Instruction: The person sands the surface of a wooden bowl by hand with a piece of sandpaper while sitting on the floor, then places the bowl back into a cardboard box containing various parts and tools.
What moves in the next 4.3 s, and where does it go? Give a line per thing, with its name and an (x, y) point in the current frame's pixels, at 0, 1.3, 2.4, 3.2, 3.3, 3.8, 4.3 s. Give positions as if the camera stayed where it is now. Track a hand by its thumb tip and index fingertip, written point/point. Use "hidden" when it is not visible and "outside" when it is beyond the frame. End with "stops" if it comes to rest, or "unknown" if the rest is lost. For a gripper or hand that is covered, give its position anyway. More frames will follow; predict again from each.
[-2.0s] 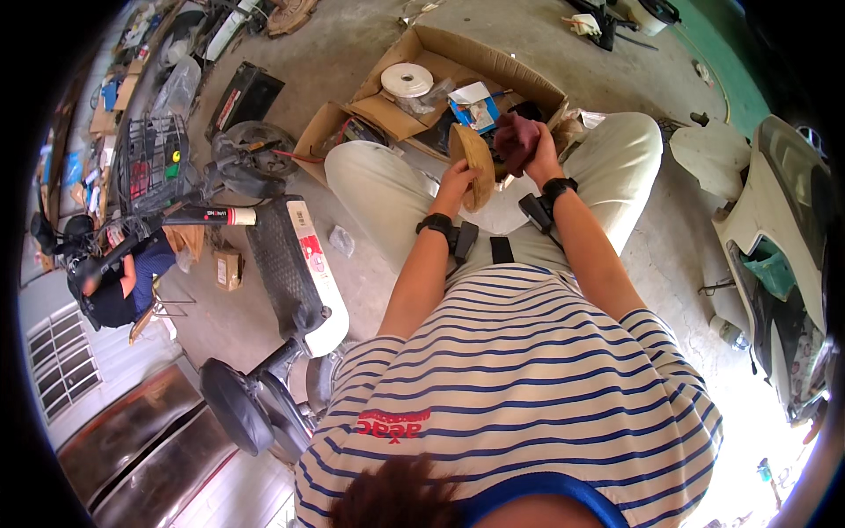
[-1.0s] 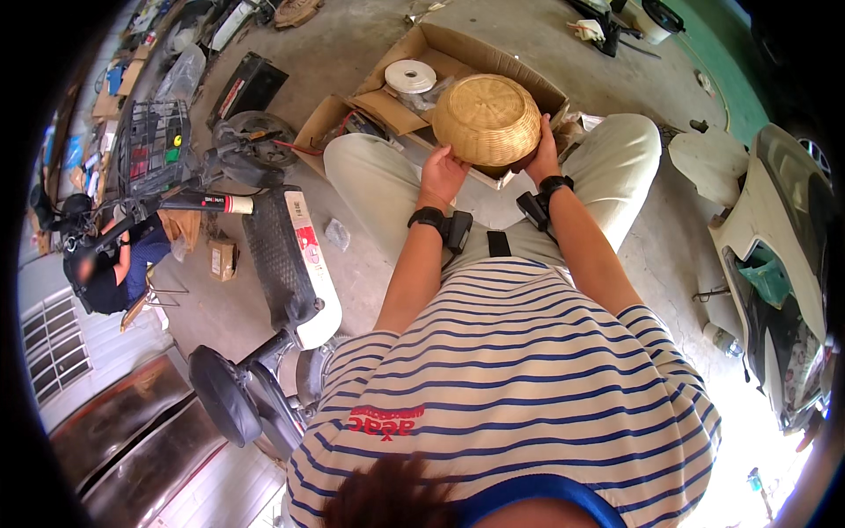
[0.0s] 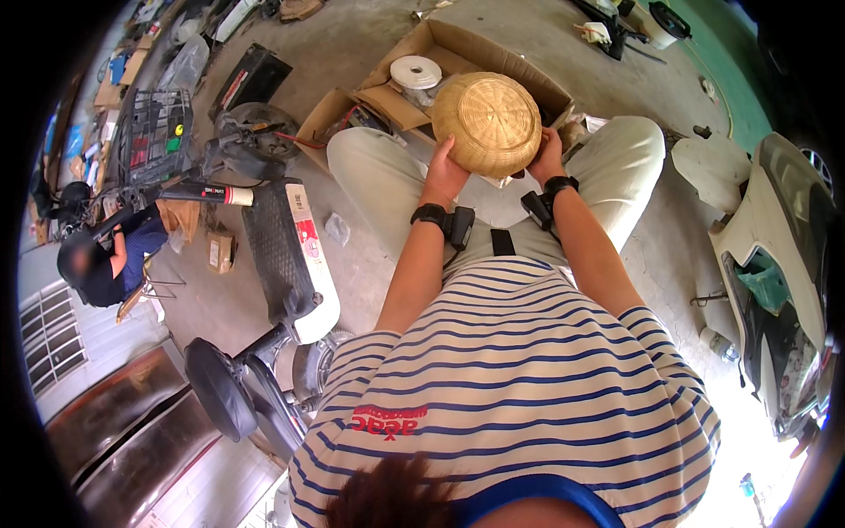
woven wicker bowl: (487, 124) (487, 132) (477, 138) (464, 130) (465, 136) (474, 146) (476, 123)
maroon sanding cloth: (520, 173) hidden (526, 175) (498, 142) (501, 149) (506, 150) (511, 149)
left hand: (450, 132)/(461, 122) (442, 133)/(444, 131) (422, 136)/(443, 128) (480, 155)/(475, 142) (484, 158)/(480, 144) (483, 168)/(483, 145) (481, 166)/(482, 146)
right hand: (544, 124)/(527, 120) (543, 128)/(523, 123) (537, 127)/(519, 129) (489, 150)/(488, 131) (489, 157)/(487, 138) (496, 144)/(496, 135) (502, 139)/(514, 129)

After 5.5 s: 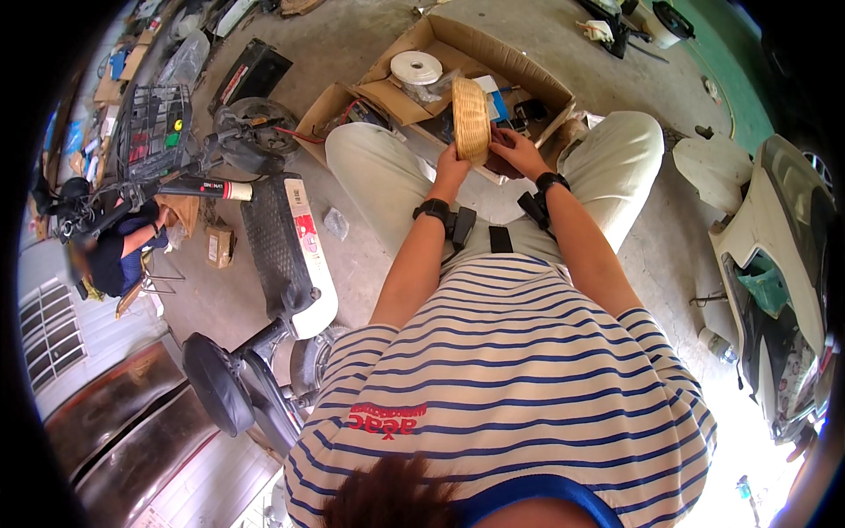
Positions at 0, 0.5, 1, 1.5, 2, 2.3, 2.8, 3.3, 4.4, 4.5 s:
maroon sanding cloth: (500, 156) (501, 163) (504, 154) (501, 159) (502, 168) (505, 168) (507, 174) (507, 176) (503, 164) (504, 170)
left hand: (469, 163)/(472, 139) (467, 164)/(469, 138) (463, 161)/(464, 135) (468, 164)/(470, 139) (468, 163)/(470, 139) (468, 164)/(470, 139) (474, 164)/(478, 139) (483, 160)/(483, 144) (443, 143)/(472, 150) (448, 145)/(471, 145)
right hand: (493, 145)/(498, 130) (493, 148)/(494, 134) (495, 140)/(496, 128) (492, 147)/(494, 140) (492, 143)/(493, 144) (493, 144)/(492, 148) (495, 152)/(500, 155) (495, 153)/(501, 159) (505, 131)/(501, 142) (499, 137)/(498, 150)

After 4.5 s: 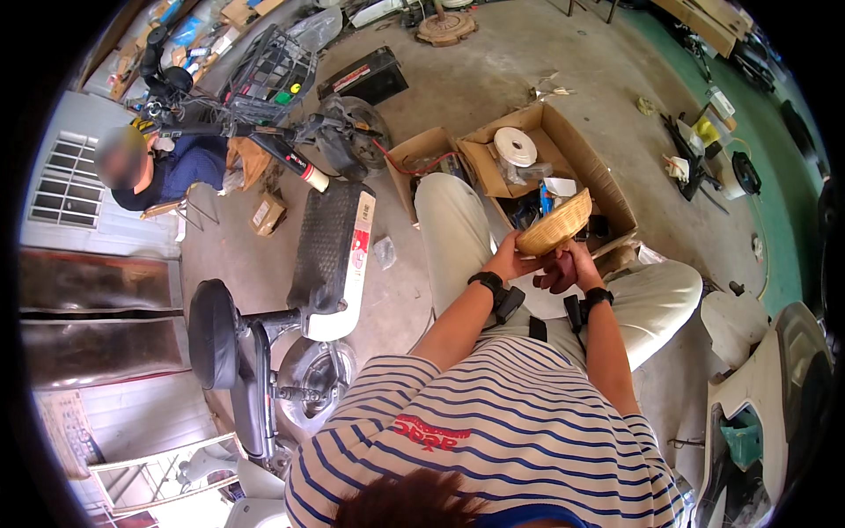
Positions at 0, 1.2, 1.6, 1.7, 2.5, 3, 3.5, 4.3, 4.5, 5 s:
woven wicker bowl: (554, 224) (553, 209) (552, 204) (552, 203) (561, 208) (561, 217) (540, 205) (573, 241) (575, 258) (578, 254)
maroon sanding cloth: (558, 272) (567, 268) (566, 267) (565, 266) (562, 270) (564, 271) (583, 247) (553, 238) (557, 246) (557, 244)
left hand: (520, 231)/(538, 238) (535, 240)/(524, 226) (534, 240)/(516, 218) (534, 240)/(516, 218) (533, 237)/(524, 219) (535, 242)/(533, 228) (525, 237)/(523, 227) (541, 255)/(540, 236) (546, 266)/(545, 247) (545, 269)/(547, 247)
right hand: (566, 242)/(561, 253) (579, 239)/(568, 240) (590, 234)/(573, 231) (594, 230)/(573, 230) (586, 228)/(569, 225) (594, 227)/(576, 225) (604, 230)/(604, 226) (548, 255)/(562, 221) (547, 266)/(564, 225) (555, 260)/(564, 225)

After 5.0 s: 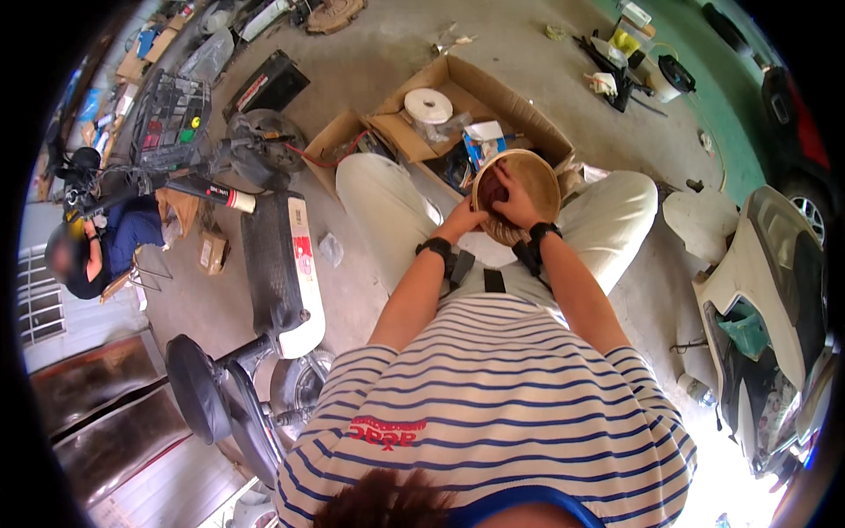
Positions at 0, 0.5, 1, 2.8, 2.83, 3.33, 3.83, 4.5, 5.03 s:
woven wicker bowl: (518, 193) (503, 184) (499, 188) (519, 194) (518, 192) (511, 180) (510, 185) (486, 200) (467, 183)
maroon sanding cloth: (492, 189) (491, 221) (511, 203) hidden hidden (486, 208) (496, 219) (493, 238) (477, 214)
left hand: (488, 217)/(485, 194) (475, 209)/(466, 180) (473, 206)/(466, 180) (483, 210)/(490, 177) (482, 210)/(490, 176) (471, 205)/(463, 173) (468, 189)/(469, 191) (451, 194)/(456, 194) (448, 186)/(457, 183)
right hand: (495, 206)/(494, 168) (502, 228)/(478, 202) (515, 206)/(518, 190) (502, 196)/(504, 182) (502, 196)/(504, 182) (495, 196)/(498, 180) (489, 202)/(492, 184) (484, 229)/(478, 228) (474, 201)/(472, 202)

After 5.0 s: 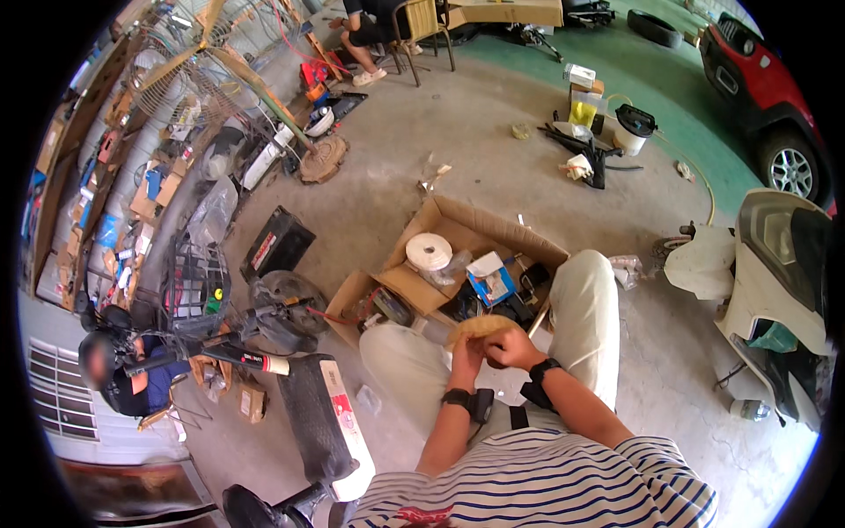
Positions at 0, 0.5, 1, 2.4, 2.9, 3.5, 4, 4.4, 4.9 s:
woven wicker bowl: (482, 329) (477, 325) (465, 327) (454, 311) (456, 310) (469, 308) (487, 294) (487, 287) (481, 309)
maroon sanding cloth: (496, 359) (490, 357) (504, 353) (511, 355) (518, 327) (509, 329) (535, 314) (544, 315) (535, 315)
left hand: (467, 332)/(474, 328) (474, 330)/(484, 322) (470, 326)/(482, 322) (488, 328)/(489, 324) (490, 328)/(492, 323) (506, 343)/(507, 332) (499, 329)/(500, 317) (489, 336)/(488, 316) (442, 329)/(448, 321)
right hand: (491, 348)/(489, 349) (483, 338)/(483, 330) (492, 332)/(494, 326) (501, 326)/(496, 327) (525, 296)/(521, 291) (502, 315)/(504, 295) (534, 294)/(529, 295) (540, 286)/(533, 272) (533, 289)/(522, 278)

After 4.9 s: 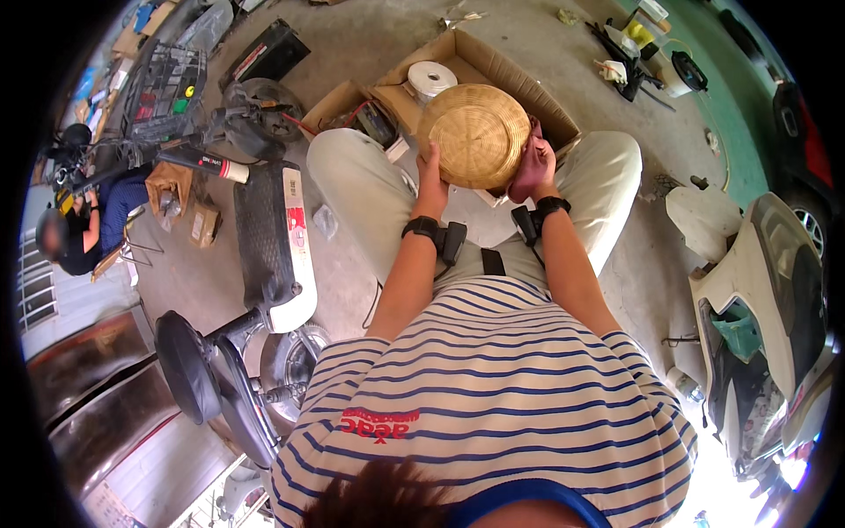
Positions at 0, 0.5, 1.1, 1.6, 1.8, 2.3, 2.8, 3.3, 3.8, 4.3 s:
woven wicker bowl: (474, 136) (478, 143) (479, 148) (477, 151) (476, 154) (475, 155) (475, 166) (479, 179) (469, 174) (468, 177)
maroon sanding cloth: (528, 165) (523, 168) (522, 171) (520, 173) (518, 173) (516, 174) (514, 179) (501, 181) (482, 174) (479, 174)
left hand: (428, 142)/(433, 140) (447, 150)/(428, 148) (469, 161)/(462, 156) (468, 165)/(461, 157) (467, 169)/(462, 161) (465, 167)/(462, 163) (467, 176)/(461, 175) (475, 197)/(472, 194) (472, 211)/(467, 210) (465, 222)/(460, 214)
right hand: (535, 137)/(526, 124) (533, 145)/(523, 139) (530, 147)/(520, 146) (528, 148)/(514, 147) (524, 148)/(510, 149) (522, 148)/(509, 149) (518, 152)/(505, 155) (502, 152)/(495, 155) (483, 144)/(481, 147) (483, 141)/(478, 144)

